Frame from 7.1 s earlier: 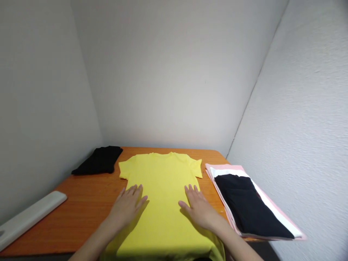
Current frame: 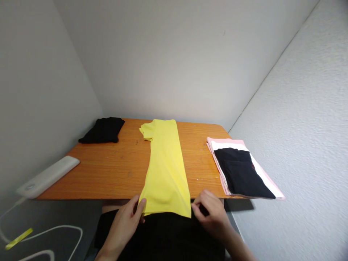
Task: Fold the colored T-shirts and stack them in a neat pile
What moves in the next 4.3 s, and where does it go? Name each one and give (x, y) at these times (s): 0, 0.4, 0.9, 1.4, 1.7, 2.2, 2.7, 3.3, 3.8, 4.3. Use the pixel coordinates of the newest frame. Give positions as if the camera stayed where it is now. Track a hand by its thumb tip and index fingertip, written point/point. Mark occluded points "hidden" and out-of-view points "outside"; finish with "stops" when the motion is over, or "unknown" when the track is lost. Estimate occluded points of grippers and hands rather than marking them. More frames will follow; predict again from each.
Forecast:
yellow T-shirt: (166, 159) (165, 161) (163, 159) (160, 156) (162, 154) (162, 152) (161, 152) (163, 156) (166, 157) (166, 157)
right hand: (193, 202)/(195, 206) (167, 161)/(171, 149) (162, 156)/(168, 144) (148, 139)/(155, 128) (148, 138)/(155, 128) (149, 136)/(154, 128) (149, 138)/(154, 128) (152, 139)/(153, 134) (146, 181)/(146, 161) (144, 223)/(141, 189)

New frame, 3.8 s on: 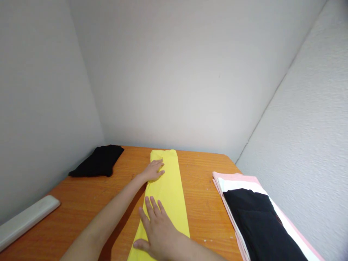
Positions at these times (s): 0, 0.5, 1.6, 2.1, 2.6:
yellow T-shirt: (164, 194) (164, 194) (163, 212) (164, 251) (163, 219)
left hand: (163, 170)/(165, 166) (166, 175)/(170, 166) outside unknown
right hand: (134, 245)/(139, 208) outside outside outside (186, 202)/(191, 209)

